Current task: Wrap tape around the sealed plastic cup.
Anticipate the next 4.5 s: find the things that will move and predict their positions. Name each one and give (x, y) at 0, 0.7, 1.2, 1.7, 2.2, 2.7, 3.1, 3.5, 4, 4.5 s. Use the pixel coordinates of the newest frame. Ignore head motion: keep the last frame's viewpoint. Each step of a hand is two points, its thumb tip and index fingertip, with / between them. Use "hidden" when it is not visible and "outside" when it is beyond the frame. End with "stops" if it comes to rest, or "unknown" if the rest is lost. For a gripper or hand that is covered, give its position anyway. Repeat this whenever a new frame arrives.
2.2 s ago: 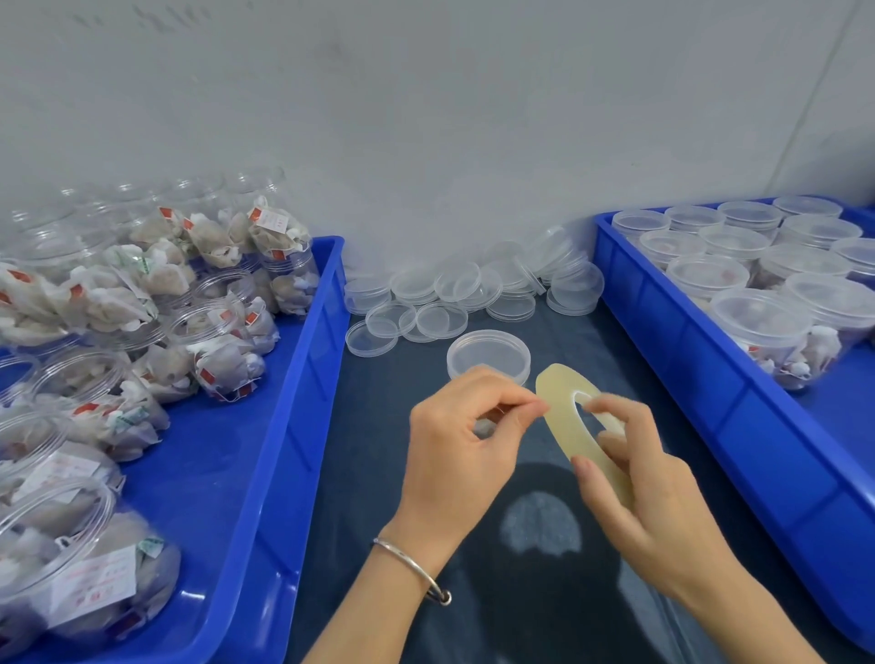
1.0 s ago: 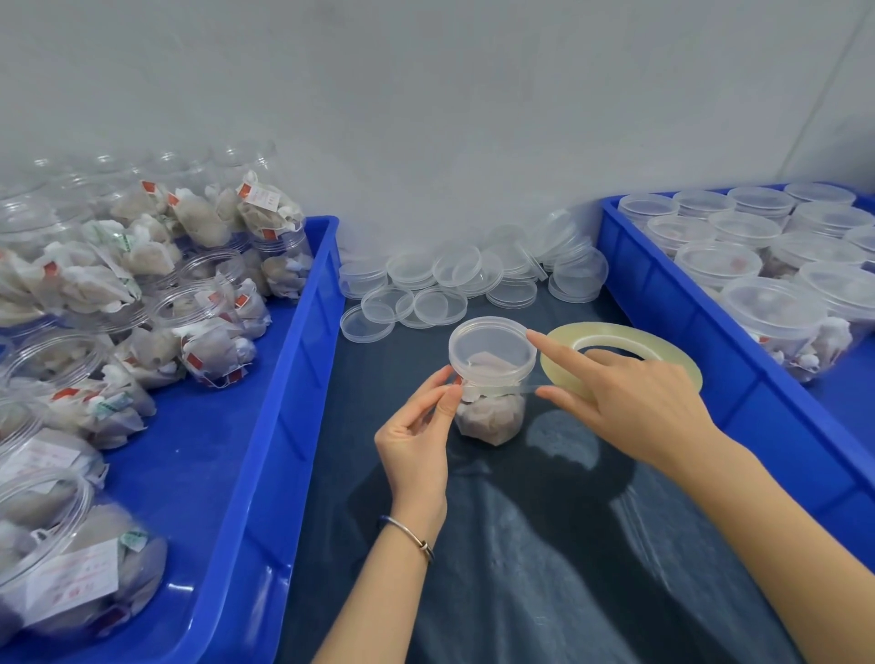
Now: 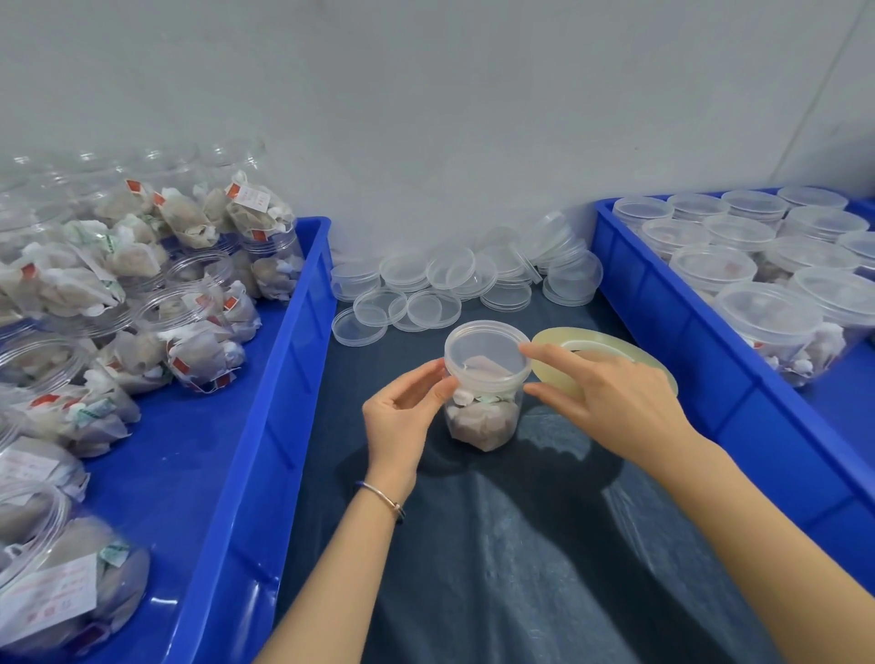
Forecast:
roll of clear yellowish tape: (603, 366) (604, 363) (613, 394) (656, 351) (588, 309) (526, 304) (554, 313) (570, 315) (538, 332) (556, 348)
clear plastic cup of sachets: (485, 386) (486, 383) (475, 400) (460, 423) (457, 424) (452, 422) (439, 410) (444, 401) (476, 424) (474, 411)
left hand: (456, 382)/(443, 362) (535, 413)/(473, 323) (508, 420)/(460, 343) (488, 447)/(447, 362) (480, 457)/(448, 368) (473, 460)/(434, 366) (477, 441)/(409, 346) (490, 403)/(418, 343) (483, 454)/(468, 366) (513, 430)/(457, 343)
right hand: (530, 385)/(514, 336) (524, 385)/(513, 331) (642, 407)/(646, 409) (659, 402)/(664, 390) (551, 344)/(601, 346) (491, 333)/(535, 335) (513, 338)/(563, 348) (556, 353)/(590, 351) (530, 365)/(556, 362) (520, 368)/(558, 382)

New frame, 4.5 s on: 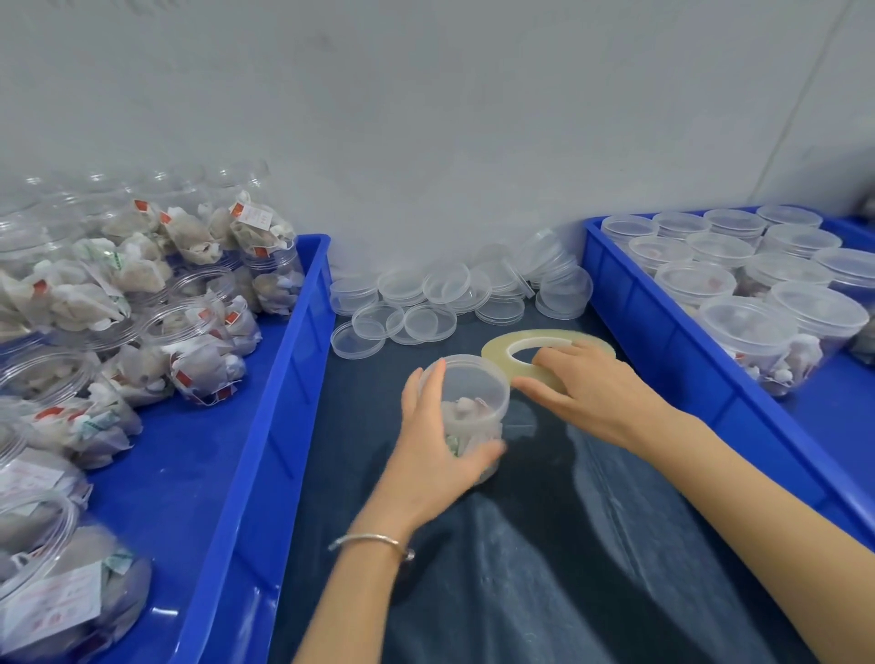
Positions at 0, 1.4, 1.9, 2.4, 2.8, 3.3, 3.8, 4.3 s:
roll of clear yellowish tape: (547, 359) (524, 347) (539, 347) (533, 348) (563, 348) (542, 368) (550, 396) (539, 397)
clear plastic cup of sachets: (468, 416) (453, 427) (457, 421) (456, 430) (455, 412) (431, 381) (452, 393) (458, 401)
left hand: (506, 438)/(453, 354) (472, 439)/(446, 355) (509, 384)/(478, 365) (498, 380)/(487, 371) (492, 358)/(490, 356) (452, 320)/(456, 322) (492, 347)/(485, 338) (492, 352)/(482, 352)
right hand: (513, 378)/(549, 391) (507, 363)/(533, 362) (519, 365)/(548, 364) (514, 367)/(541, 365) (511, 364)/(544, 355) (481, 410)/(527, 410) (510, 402)/(535, 407) (449, 442)/(466, 368)

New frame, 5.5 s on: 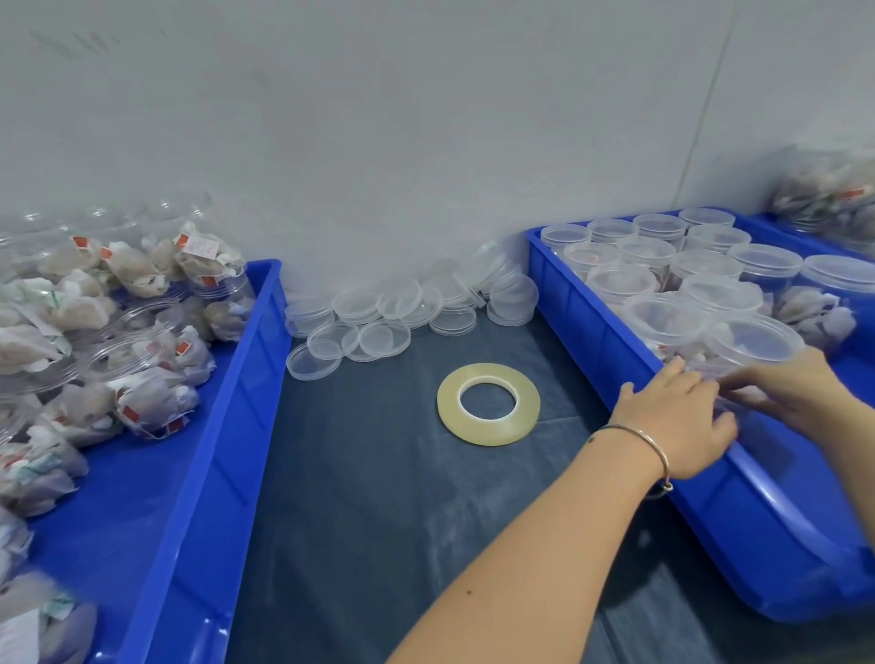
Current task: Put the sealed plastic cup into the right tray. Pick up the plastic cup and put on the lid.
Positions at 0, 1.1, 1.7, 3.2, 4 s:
clear plastic cup of sachets: (745, 367) hidden hidden (710, 361) (710, 361)
clear plastic cup of sachets with red tags: (144, 386) (116, 399) (120, 409) (392, 415) (392, 424)
translucent round plastic lid: (334, 341) (334, 341) (334, 341) (334, 341) (357, 315)
right hand: (714, 387)/(750, 357) (149, 459)/(173, 393) (153, 475)/(168, 404) (373, 452)/(405, 372) (403, 396)/(448, 322)

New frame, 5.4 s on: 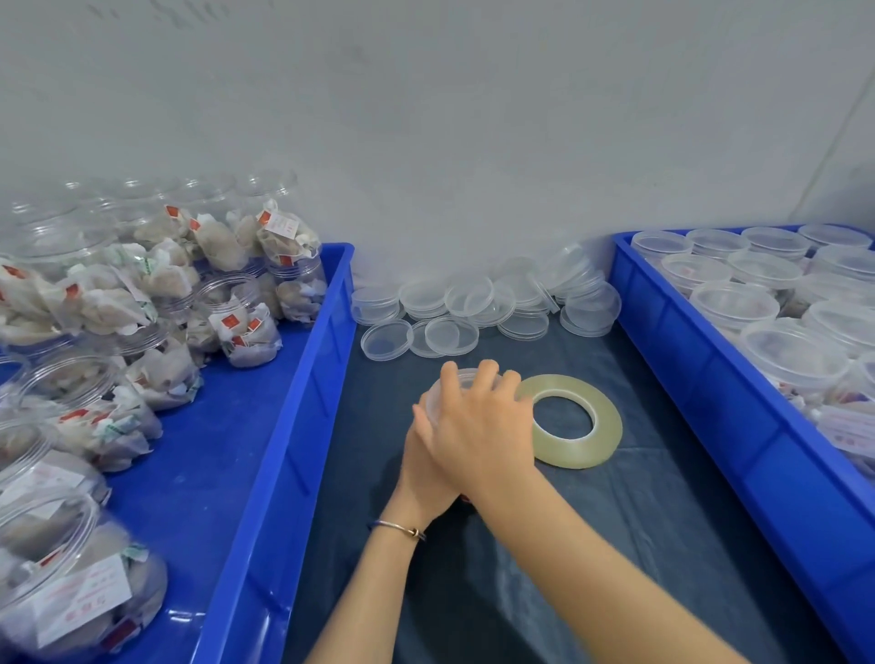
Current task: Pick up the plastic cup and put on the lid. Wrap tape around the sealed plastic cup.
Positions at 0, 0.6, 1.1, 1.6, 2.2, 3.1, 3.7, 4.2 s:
roll of clear yellowish tape: (566, 420) (566, 420) (566, 420) (601, 428) (576, 399) (567, 439) (576, 434) (577, 442)
clear plastic cup of sachets with red tags: (462, 431) (471, 446) (474, 441) (495, 459) stops
translucent round plastic lid: (458, 392) (467, 409) (474, 408) (481, 416) stops
left hand: (480, 442)/(471, 419) (505, 449)/(478, 399) (514, 468)/(464, 399) (472, 424)/(422, 375) (569, 412)/(553, 361) (526, 399)/(531, 384) (520, 399)/(528, 410) (534, 429)/(521, 383)
right hand: (410, 418)/(454, 386) (432, 437)/(407, 396) (515, 372)/(502, 358) (566, 429)/(594, 445) (608, 426)/(581, 432) (561, 474)/(560, 467) (579, 469)/(578, 460) (567, 472)/(572, 467)

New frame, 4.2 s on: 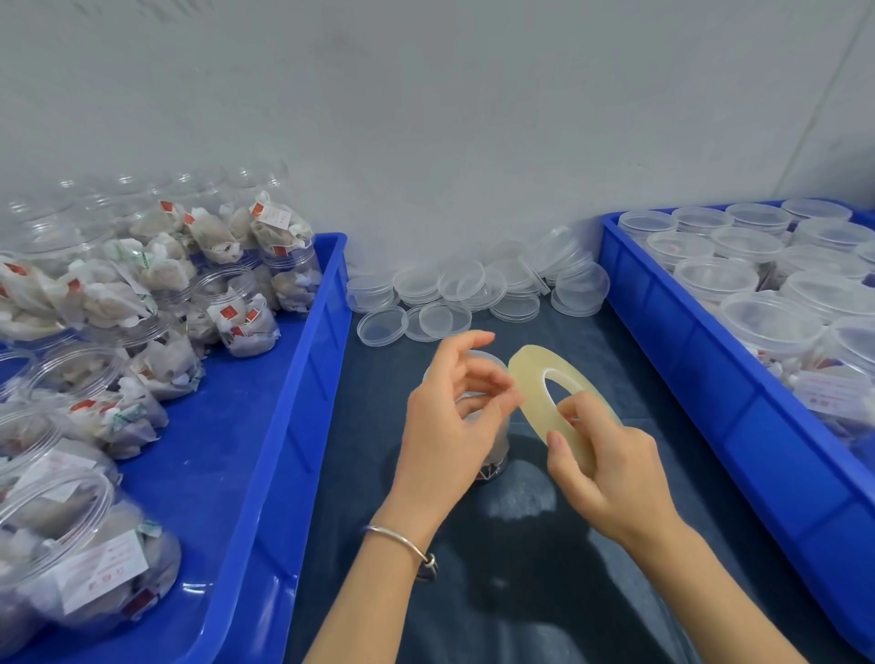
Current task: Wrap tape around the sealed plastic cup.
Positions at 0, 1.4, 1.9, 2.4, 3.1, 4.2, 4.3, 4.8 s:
roll of clear yellowish tape: (561, 408) (581, 392) (578, 396) (577, 395) (625, 371) (537, 326) (539, 327) (565, 333)
clear plastic cup of sachets with red tags: (483, 422) (468, 417) (466, 416) (467, 415) (470, 413) (465, 418) (462, 417) (454, 403)
translucent round plastic lid: (474, 381) (464, 385) (462, 381) (463, 382) (465, 381) (458, 383) (456, 382) (447, 371)
left hand: (520, 397)/(506, 354) (442, 432)/(443, 435) (441, 421)/(427, 406) (457, 412)/(455, 387) (500, 433)/(473, 391) (489, 445)/(439, 367) (481, 442)/(437, 361) (504, 394)/(442, 348)
right hand: (551, 435)/(557, 432) (519, 427)/(489, 363) (506, 416)/(500, 380) (507, 421)/(502, 387) (616, 409)/(644, 413) (507, 348)/(546, 355) (509, 349)/(550, 357) (553, 363)/(579, 368)

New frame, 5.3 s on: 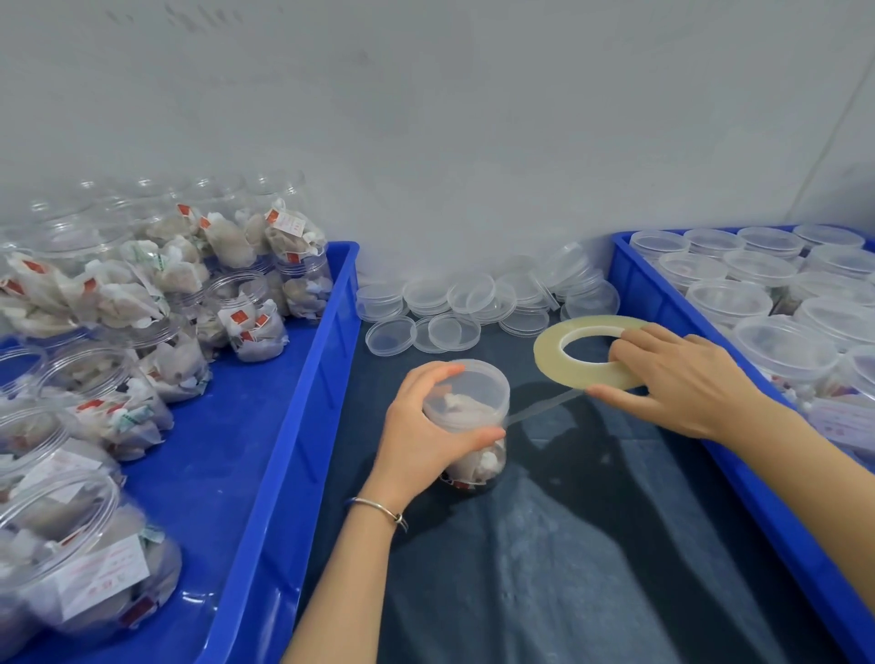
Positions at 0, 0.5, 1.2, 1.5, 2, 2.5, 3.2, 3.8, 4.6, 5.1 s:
roll of clear yellowish tape: (602, 352) (556, 354) (552, 358) (563, 353) (583, 383) (571, 364) (559, 365) (558, 363) (596, 388) (572, 416)
clear plastic cup of sachets with red tags: (469, 426) (495, 444) (492, 429) (497, 426) (497, 421) (487, 427) (482, 431) (479, 429) (485, 421) (466, 393)
translucent round plastic lid: (466, 393) (495, 413) (493, 398) (501, 391) (502, 385) (494, 392) (480, 390) (474, 385) hidden hidden
left hand: (503, 440)/(474, 371) (500, 474)/(493, 392) (494, 440)/(481, 365) (562, 409)/(493, 366) (532, 421)/(530, 361) (492, 417)/(532, 382) (515, 402)/(515, 379) (517, 391)/(513, 379) (513, 378)/(515, 367) (483, 339)/(482, 330)
right hand: (592, 381)/(621, 372) (544, 379)/(571, 378) (531, 379)/(565, 384) (535, 380)/(571, 375) (593, 401)/(604, 395) (549, 388)/(578, 390) (537, 386)/(554, 393) (531, 388)/(550, 391) (543, 380)/(575, 390) (519, 403)/(542, 416)

